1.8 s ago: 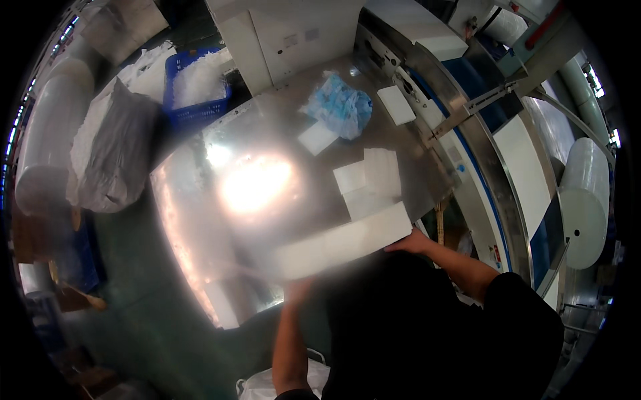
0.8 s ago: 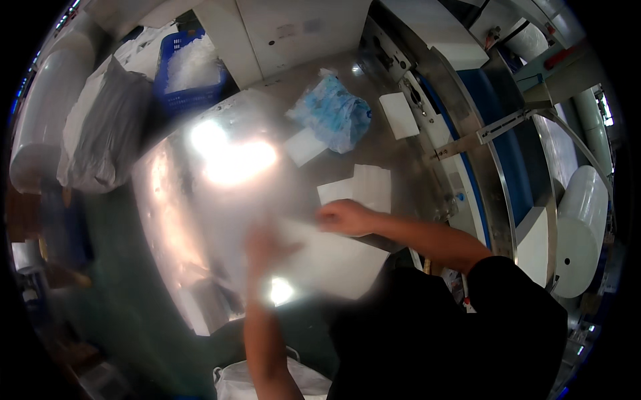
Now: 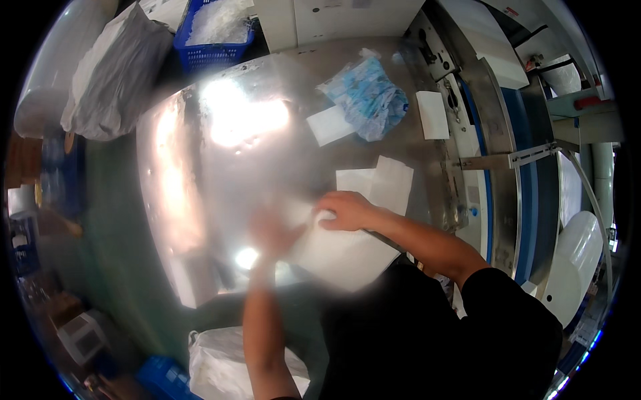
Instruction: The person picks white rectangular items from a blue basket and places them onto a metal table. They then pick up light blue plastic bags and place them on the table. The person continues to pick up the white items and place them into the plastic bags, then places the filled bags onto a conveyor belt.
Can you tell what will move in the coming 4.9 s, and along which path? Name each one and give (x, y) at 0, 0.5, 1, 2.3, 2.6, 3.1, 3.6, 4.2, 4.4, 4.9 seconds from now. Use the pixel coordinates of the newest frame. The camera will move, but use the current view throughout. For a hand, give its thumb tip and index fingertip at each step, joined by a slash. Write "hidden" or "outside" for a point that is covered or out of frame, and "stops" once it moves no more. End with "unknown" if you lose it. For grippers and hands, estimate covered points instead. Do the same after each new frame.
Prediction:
long stack of white tissues: (335, 250) (336, 249) (337, 249) (313, 236) (314, 236) (321, 235) (325, 229) (330, 236) (325, 247) (320, 245)
left hand: (302, 229)/(276, 189) (302, 228)/(275, 187) (300, 228)/(275, 189) (250, 235)/(255, 224) (260, 239)/(264, 227) (269, 232)/(267, 230) (285, 213)/(272, 197) (283, 235)/(273, 212) (274, 273)/(258, 238) (278, 265)/(275, 243)
right hand: (324, 223)/(323, 214) (320, 229)/(320, 211) (326, 226)/(321, 216) (273, 186)/(271, 189) (289, 180)/(284, 188) (283, 194)/(282, 193) (400, 256)/(410, 260) (366, 263)/(375, 243) (371, 278)/(387, 248) (365, 258)/(369, 232)

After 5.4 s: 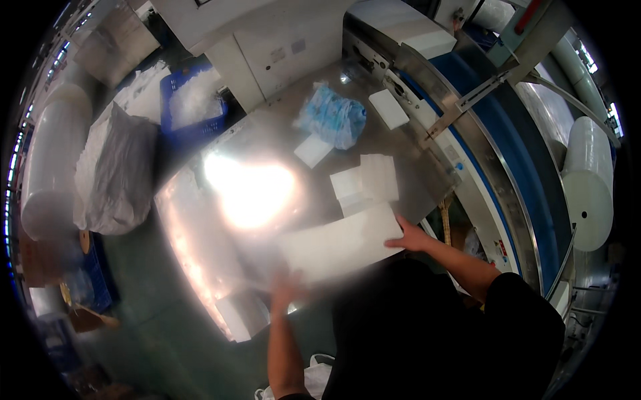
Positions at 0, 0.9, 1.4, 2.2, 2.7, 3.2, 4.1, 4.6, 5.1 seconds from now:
left hand: (303, 275)/(283, 257) (317, 277)/(304, 262) (315, 248)/(277, 214) (315, 245)/(282, 213) (317, 238)/(282, 211) (314, 237)/(286, 216) (302, 241)/(295, 230) (306, 284)/(296, 267) (316, 278)/(302, 258)
right hand: (386, 245)/(391, 213) (381, 249)/(378, 228) (398, 254)/(398, 244) (329, 233)/(327, 233) (334, 232)/(329, 233) (335, 250)/(317, 237) (370, 243)/(370, 223) (381, 255)/(381, 227) (373, 254)/(376, 231)

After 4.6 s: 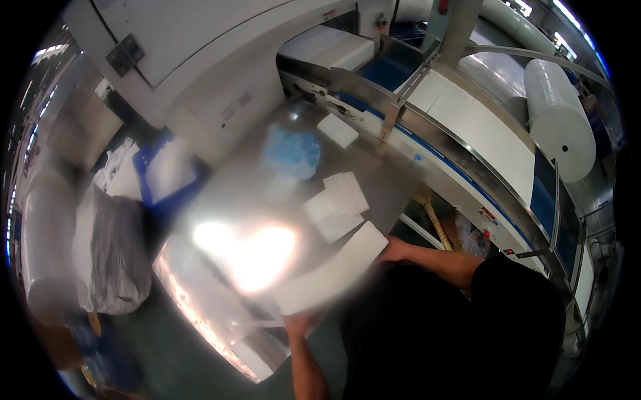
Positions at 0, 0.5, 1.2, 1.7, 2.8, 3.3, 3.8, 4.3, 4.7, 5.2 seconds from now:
long stack of white tissues: (333, 271) (325, 264) (457, 103) (432, 104) (370, 234) (340, 261) (335, 263) (332, 266) stops
short stack of white tissues: (259, 355) (259, 355) (259, 355) (259, 355) (259, 355) (259, 355) (252, 351) (267, 334) (254, 318) (287, 295)
left hand: (311, 310)/(298, 297) (317, 300)/(299, 286) (432, 118)/(422, 127) (427, 107)/(425, 120) (356, 257)/(344, 262) (312, 269)/(286, 281) (314, 259)/(288, 273) (313, 259)/(288, 274) (311, 262)/(286, 277) (313, 263)/(291, 271)
right hand: (371, 262)/(364, 238) (363, 263)/(361, 243) (479, 89)/(468, 82) (438, 87)/(433, 87) (397, 204)/(385, 187) (397, 232)/(393, 223) (251, 349)/(243, 361) (267, 337)/(263, 341) (257, 318)/(246, 321) (282, 304)/(282, 305)

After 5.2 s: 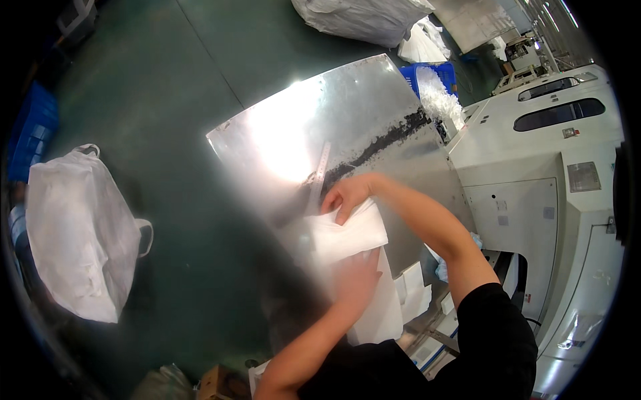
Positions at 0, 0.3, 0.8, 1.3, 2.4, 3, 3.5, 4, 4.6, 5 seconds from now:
long stack of white tissues: (369, 298) (371, 295) (365, 288) (369, 285) (370, 286) (370, 287) (369, 291) (368, 291) (369, 279) (360, 278)
short stack of white tissues: (346, 232) (336, 224) (331, 224) (335, 227) (345, 213) (341, 207) stops
few loose white tissue sheets: hidden hidden hidden hidden hidden hidden (343, 244) (370, 235) (414, 237) (414, 237)
left hand: (378, 274)/(374, 246) (378, 269)/(373, 235) (305, 245)/(282, 228) (314, 242)/(291, 221) (332, 231)/(343, 196) (327, 256)/(329, 249) (341, 278)/(340, 260) (340, 279)/(341, 260) (330, 266)/(323, 245) (312, 180)/(292, 172)
right hand: (339, 226)/(326, 217) (359, 238)/(334, 209) (362, 234)/(340, 208) (358, 209)/(350, 200) (363, 246)/(359, 240) (363, 246)/(366, 244) (360, 244)/(359, 240) (407, 237)/(405, 234) (399, 180)/(396, 168) (344, 171)/(342, 169)

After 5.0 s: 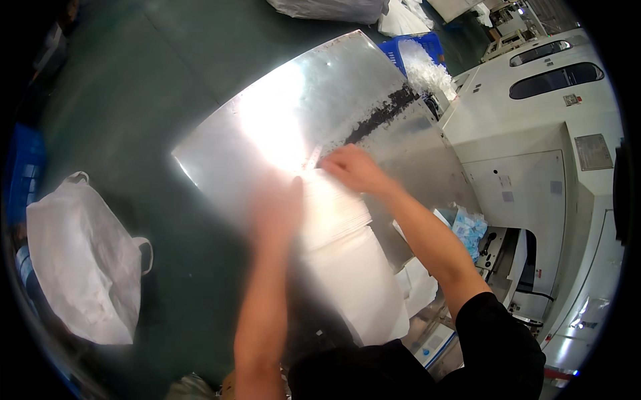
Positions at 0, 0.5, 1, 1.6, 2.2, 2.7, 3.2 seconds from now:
long stack of white tissues: (356, 282) (353, 268) (352, 265) (354, 261) (354, 261) (358, 274) (358, 278)
short stack of white tissues: (329, 208) (328, 219) (322, 221) (323, 211) (322, 217) (325, 230) (327, 225)
left hand: (292, 183)/(271, 176) (307, 245)/(277, 220) (321, 244)/(272, 224) (329, 255)/(285, 213) (319, 252)/(274, 220) (296, 236)/(278, 225) (293, 219)/(285, 209)
right hand: (327, 168)/(325, 164) (355, 184)/(341, 189) (350, 188)/(335, 187) (375, 236)/(374, 232) (352, 186)/(338, 172) (346, 213)/(341, 199) (351, 202)/(343, 192)

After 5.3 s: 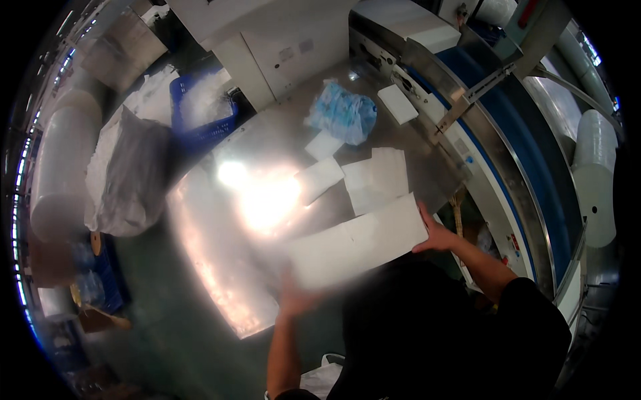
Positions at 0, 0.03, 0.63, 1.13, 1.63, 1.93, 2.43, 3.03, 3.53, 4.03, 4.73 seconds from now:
long stack of white tissues: (353, 245) (352, 245) (353, 235) (355, 247) (354, 243) (355, 225) (523, 150) (549, 203) (533, 190) (519, 160) (536, 186)
left hand: (314, 286)/(283, 260) (311, 285)/(281, 260) (320, 278)/(303, 263) (300, 278)/(280, 266) (315, 282)/(300, 266) (319, 264)/(302, 245) (473, 161)/(451, 131) (544, 179)/(529, 165) (515, 168)/(500, 166) (502, 162)/(486, 151) (526, 210)/(538, 196)
right hand: (414, 250)/(421, 200) (414, 247)/(422, 199) (406, 239)/(409, 215) (413, 248)/(413, 222) (402, 247)/(403, 221) (404, 232)/(407, 205) (556, 171)/(555, 148) (563, 215)/(560, 209) (555, 198)/(549, 191) (539, 158)/(534, 147) (550, 174)/(547, 181)

